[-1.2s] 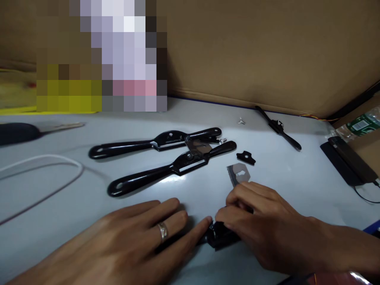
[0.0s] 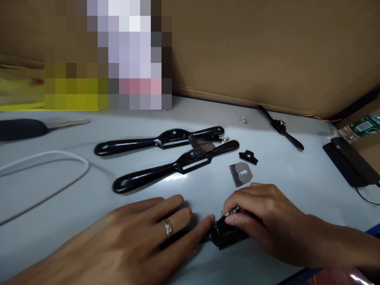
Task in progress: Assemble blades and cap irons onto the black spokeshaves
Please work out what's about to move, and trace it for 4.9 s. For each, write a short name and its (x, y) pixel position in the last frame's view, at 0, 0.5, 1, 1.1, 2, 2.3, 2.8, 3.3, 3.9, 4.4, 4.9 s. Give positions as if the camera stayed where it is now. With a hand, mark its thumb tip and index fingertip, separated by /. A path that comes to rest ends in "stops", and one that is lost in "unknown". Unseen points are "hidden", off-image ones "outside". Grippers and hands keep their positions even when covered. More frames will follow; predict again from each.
matte black spokeshave body: (227, 230) (225, 218) (222, 206) (219, 198) (205, 178) stops
black spokeshave body: (279, 127) (279, 127) (280, 128) (280, 128) (246, 214) (233, 231) (227, 231) (231, 232) (231, 231) (229, 232) (227, 228)
slotted steel blade: hidden hidden (221, 200) (217, 192) (204, 173) stops
slotted steel blade: hidden hidden hidden hidden hidden hidden hidden (232, 216) (232, 215) (229, 217) (223, 229)
black cap iron: (228, 225) (222, 177) (222, 177) (223, 175) (222, 162) stops
black cap iron: hidden hidden hidden hidden (250, 210) (236, 228) (228, 229) (232, 230) (232, 229) (231, 228) (228, 216)
silver wing screw: (232, 211) (237, 159) stops
silver wing screw: (282, 123) (283, 124) (283, 124) (283, 124) (250, 209) (235, 226) (226, 221) (233, 223) (233, 224) (232, 224) (231, 215)
right hand: (222, 216)/(223, 227) (274, 137)/(272, 133) (283, 139)/(281, 139) (283, 139)/(282, 139) (260, 220)/(280, 222) (251, 232)/(265, 235) (239, 213)/(227, 232) (263, 219)/(252, 241) (266, 219)/(228, 160) (215, 239)/(236, 224) (229, 215)/(217, 220)

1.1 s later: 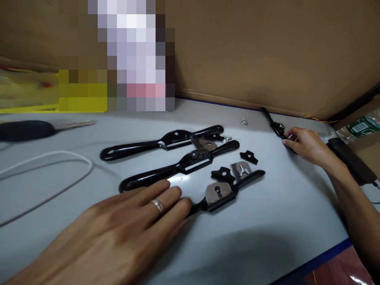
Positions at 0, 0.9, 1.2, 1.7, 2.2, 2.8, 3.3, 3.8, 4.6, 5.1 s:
matte black spokeshave body: (220, 197) (206, 177) stops
black spokeshave body: (278, 129) (247, 210) (235, 228) (229, 227) (232, 229) (232, 228) (231, 228) (229, 225) (226, 227) (225, 217)
slotted steel blade: (218, 192) (206, 172) stops
slotted steel blade: hidden hidden hidden hidden (233, 215) (233, 214) (230, 216) (224, 227) (225, 216) (226, 209)
black cap iron: (223, 175) (223, 162) stops
black cap iron: hidden (250, 209) (236, 226) (229, 227) (233, 228) (233, 227) (232, 226) (229, 214) (224, 224) (227, 193)
silver wing screw: (281, 125) (251, 207) (236, 223) (228, 218) (234, 220) (234, 221) (233, 221) (232, 213) (226, 220) (228, 188)
left hand: (174, 213)/(186, 212) (172, 226)/(204, 202) (183, 236)/(216, 216) (171, 234)/(213, 224) (165, 235)/(212, 225) (169, 234)/(207, 224) (170, 236)/(208, 226) (168, 233)/(214, 221) (170, 235)/(211, 224) (176, 246)/(204, 233)
right hand: (282, 140)/(281, 140) (261, 217)/(279, 220) (252, 231)/(265, 233) (240, 211)/(228, 230) (263, 216)/(252, 236) (266, 217)/(230, 159) (217, 236)/(237, 222) (230, 213)/(219, 218) (224, 211)/(224, 230) (233, 197)/(241, 204)

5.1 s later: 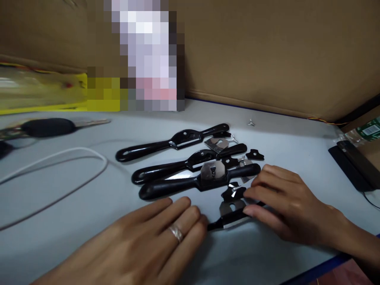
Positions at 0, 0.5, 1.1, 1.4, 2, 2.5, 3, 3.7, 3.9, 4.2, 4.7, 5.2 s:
black spokeshave body: (233, 216) (232, 226) (237, 225) (235, 227) (228, 222) (232, 229) (231, 229) (230, 229) (231, 229) (232, 227) stops
slotted steel blade: (232, 208) (235, 218) (237, 224) (236, 226) (228, 219) (233, 229) (232, 229) (231, 229) (231, 226) (232, 224) (235, 229) hidden
black cap iron: (233, 193) (233, 193) (233, 193) (233, 193) (232, 189) (232, 188) (241, 187) (245, 185) (245, 184) (244, 186) (238, 216) (237, 226)
silver wing screw: (234, 189) (234, 189) (234, 189) (234, 189) (234, 189) (245, 189) (253, 188) (255, 177) (256, 175) (254, 177) (253, 183) (252, 190)
right hand: (240, 197)/(246, 204) (232, 221)/(247, 220) (242, 186)/(238, 189) (225, 244)/(235, 212) (221, 235)/(225, 201) (237, 193)/(226, 188) (242, 190)/(245, 195) (250, 187)/(246, 183) (250, 187)/(248, 183) (251, 186)/(245, 183) (237, 211)/(253, 223) (239, 212)/(244, 219)

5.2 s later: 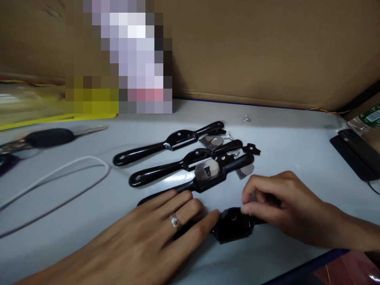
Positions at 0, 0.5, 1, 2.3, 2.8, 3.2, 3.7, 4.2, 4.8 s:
silver wing screw: (249, 185) (246, 195) (252, 173) (255, 192) (248, 198) (243, 203) (236, 210) (232, 208) (232, 211)
left hand: (169, 227)/(219, 213) (166, 231)/(218, 214) (168, 228)/(220, 211) (174, 229)/(219, 213) (182, 229)/(220, 217) (178, 229)/(219, 217) (181, 231)/(215, 222) (185, 229)/(216, 222) (187, 225)/(216, 220)
right hand: (238, 208)/(242, 214) (243, 196)/(242, 201) (260, 175)/(246, 186) (255, 185)/(259, 198) unknown

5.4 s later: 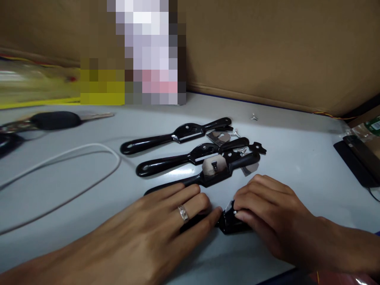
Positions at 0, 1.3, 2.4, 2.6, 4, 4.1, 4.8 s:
black spokeshave body: (236, 219) (237, 219) (237, 223) (240, 226) (236, 224) (236, 225) (234, 227)
black cap iron: (235, 218) (236, 218) (236, 223) (240, 224) (235, 224) (235, 224) (234, 227)
silver wing screw: (236, 212) (241, 214) (234, 214) (236, 211) (236, 219) (238, 216) (240, 220)
left hand: (196, 222)/(218, 221) (192, 214)/(219, 220) (202, 222)/(218, 219) (198, 222)/(220, 220) (186, 219)/(220, 224) (185, 221)/(220, 223) (183, 225)/(213, 225)
right hand: (240, 203)/(235, 224) (236, 191)/(240, 216) (231, 206)/(237, 228) (236, 200)/(243, 221) (246, 204)/(249, 234) (245, 204)/(255, 238) (243, 214)/(227, 220)

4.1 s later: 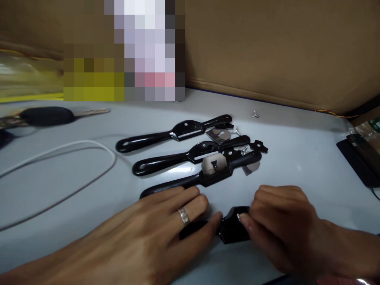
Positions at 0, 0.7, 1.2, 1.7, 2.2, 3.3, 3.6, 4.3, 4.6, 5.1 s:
black spokeshave body: (236, 226) (234, 227) (235, 224) (235, 224) (235, 224) (230, 213) stops
black cap iron: (236, 224) (234, 227) (236, 223) (235, 222) (235, 223) (230, 212) stops
silver wing screw: (239, 216) (241, 221) (238, 219) (239, 217) (240, 218) (229, 207) stops
left hand: (185, 221)/(220, 223) (182, 224)/(213, 225) (183, 220)/(213, 221) (180, 222)/(217, 220) (176, 223)/(214, 223) (194, 211)/(226, 193) (182, 215)/(218, 202) (179, 217)/(215, 205) (176, 215)/(216, 204) (174, 216)/(215, 205)
right hand: (246, 204)/(256, 239) (244, 215)/(227, 221) (248, 216)/(251, 232) (246, 224)/(245, 241) (245, 221)/(248, 240) (255, 207)/(238, 200) (258, 206)/(249, 212) (257, 207)/(253, 215) (257, 207)/(247, 209) (257, 208)/(239, 206)

